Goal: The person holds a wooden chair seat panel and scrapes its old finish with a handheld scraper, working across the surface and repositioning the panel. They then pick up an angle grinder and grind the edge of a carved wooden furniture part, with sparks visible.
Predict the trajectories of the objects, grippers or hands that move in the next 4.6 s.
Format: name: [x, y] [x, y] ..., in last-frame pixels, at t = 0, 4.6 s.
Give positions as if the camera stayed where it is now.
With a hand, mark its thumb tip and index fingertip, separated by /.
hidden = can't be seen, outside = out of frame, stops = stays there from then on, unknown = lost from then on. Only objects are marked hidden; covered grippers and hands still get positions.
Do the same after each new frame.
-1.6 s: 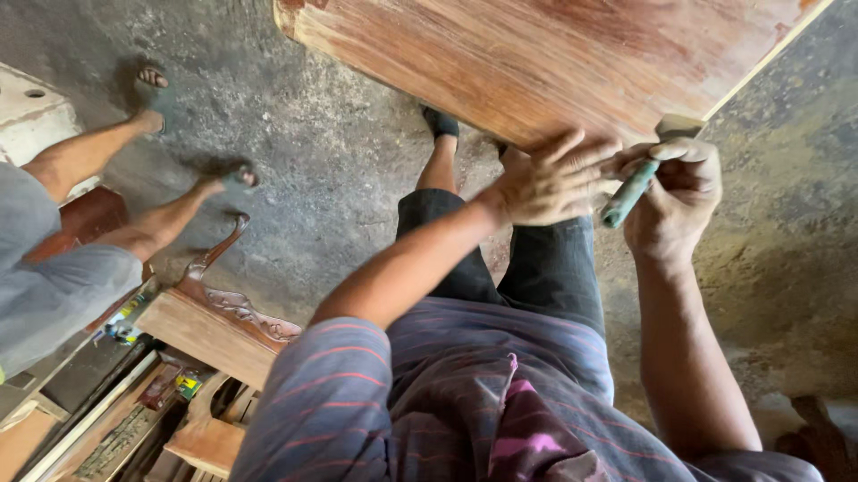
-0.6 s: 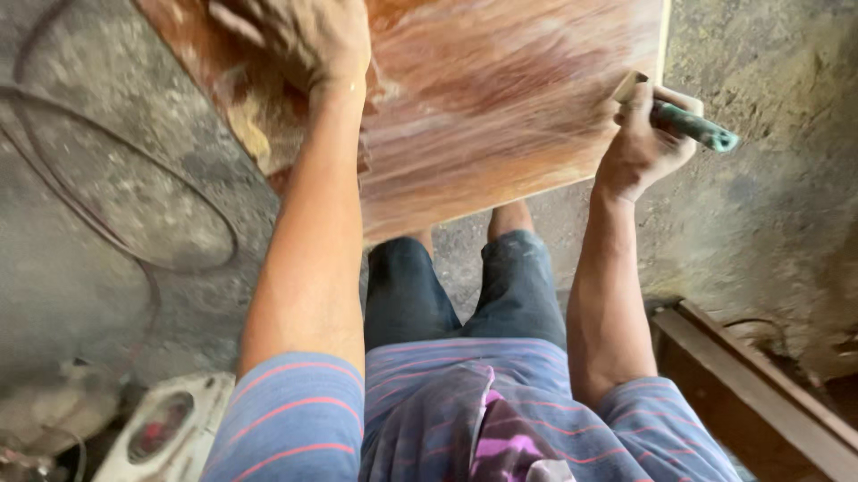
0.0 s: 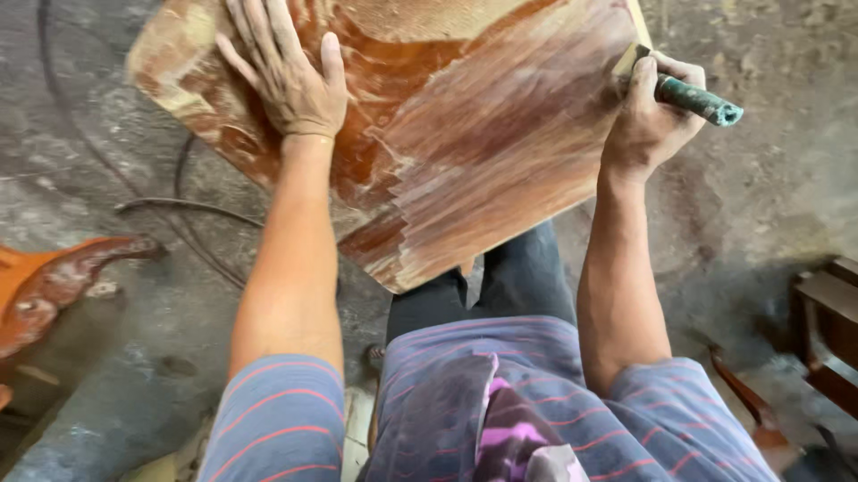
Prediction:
green-handled metal scraper: [673, 91] [525, 121]
right hand: [642, 54]/[647, 59] [485, 113]/[486, 109]

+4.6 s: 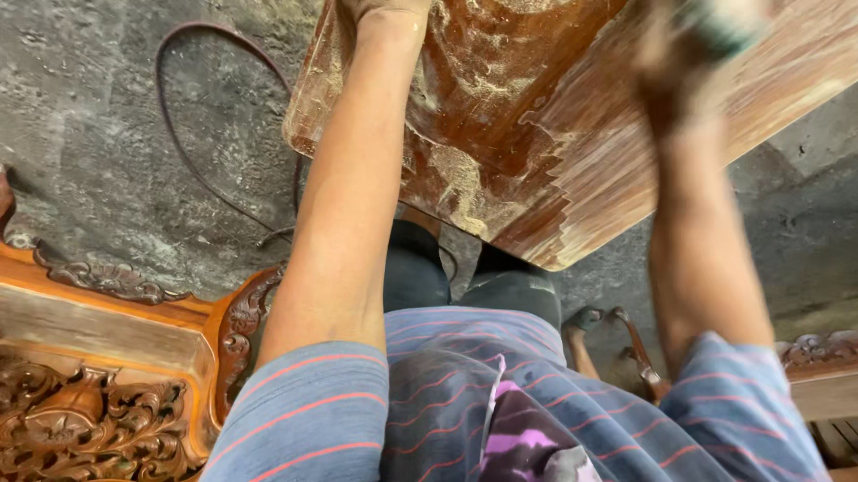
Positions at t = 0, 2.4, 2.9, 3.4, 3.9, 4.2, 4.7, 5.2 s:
green-handled metal scraper: [704, 24] outside [568, 134] [687, 240] [582, 308] [711, 374] [800, 372] [812, 361]
right hand: [639, 34]/[642, 27] outside [565, 89]/[562, 82] [669, 201]/[678, 200] [646, 368]/[673, 374] [686, 374]/[702, 357] [765, 381]/[789, 365] [827, 369]/[843, 353]

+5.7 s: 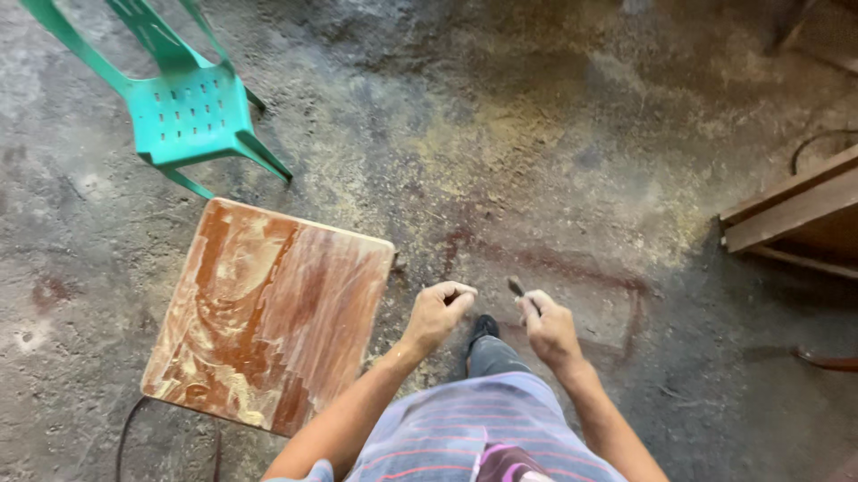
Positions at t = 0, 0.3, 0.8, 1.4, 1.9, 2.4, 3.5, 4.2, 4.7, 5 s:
green-handled metal scraper: [526, 299] [567, 196] outside outside outside outside outside outside outside outside
left hand: [470, 301]/[467, 302] [484, 220]/[484, 214] [415, 73]/[417, 83] outside outside outside outside outside outside outside
right hand: [515, 302]/[514, 301] [548, 198]/[543, 197] [539, 4]/[547, 9] outside outside outside outside outside outside outside

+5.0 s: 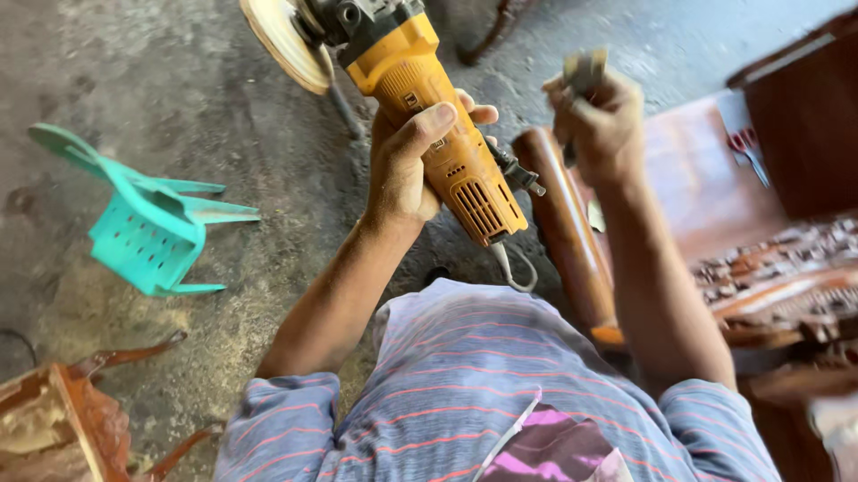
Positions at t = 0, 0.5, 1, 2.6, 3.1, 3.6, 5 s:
green-handled metal scraper: [578, 100] [398, 15] outside outside outside [548, 25] [617, 82]
yellow corded angle grinder: [422, 114] [298, 30] [178, 16] [450, 89] [502, 92] [700, 62] [711, 113]
left hand: [445, 110]/[449, 91] [293, 2]/[321, 4] outside/[175, 1] [440, 61]/[429, 91] [483, 59]/[474, 101] [679, 63]/[680, 75] [702, 117]/[701, 121]
right hand: [569, 107]/[565, 99] [375, 16]/[373, 2] outside outside outside [571, 35]/[563, 34] [633, 84]/[630, 84]

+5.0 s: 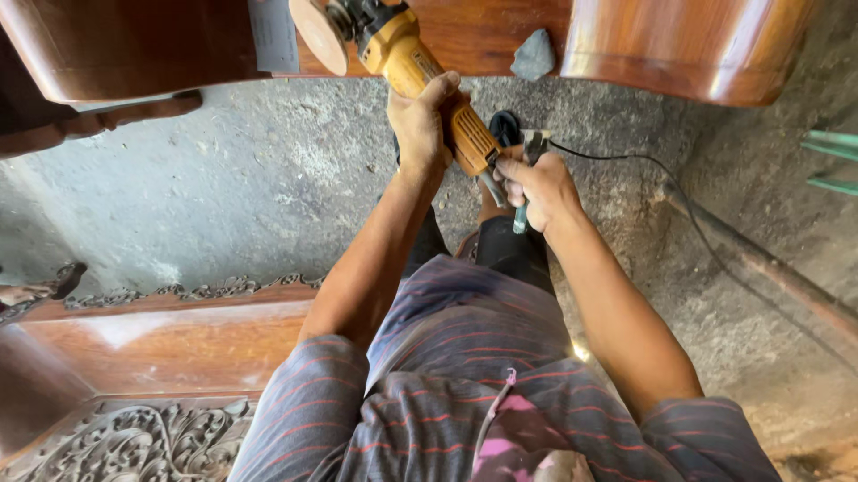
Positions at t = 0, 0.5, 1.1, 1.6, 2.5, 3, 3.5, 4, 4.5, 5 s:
green-handled metal scraper: [528, 177] [556, 105] outside [593, 31] [554, 1] outside [550, 8] [562, 44] [562, 39] outside
yellow corded angle grinder: [422, 80] [405, 63] [420, 78] [487, 43] [490, 41] stops
left hand: [448, 77]/[434, 73] [441, 66]/[414, 63] [444, 88]/[419, 80] [488, 73]/[468, 52] [489, 70]/[473, 46] stops
right hand: [504, 167]/[503, 168] [524, 87]/[541, 88] outside [577, 31]/[580, 25] [557, 11]/outside [558, 11]/outside [553, 20]/[548, 6] [552, 53]/[555, 30] [567, 38]/[562, 20] [566, 12]/outside

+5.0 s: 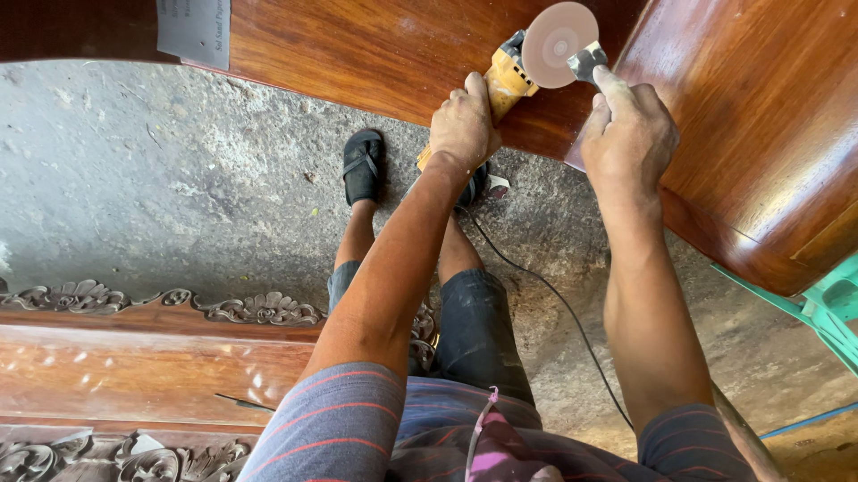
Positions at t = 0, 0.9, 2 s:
green-handled metal scraper: [598, 78] [575, 89] [563, 107]
right hand: [601, 103]/[599, 76] [577, 109]/[576, 86] [574, 112]/[573, 95]

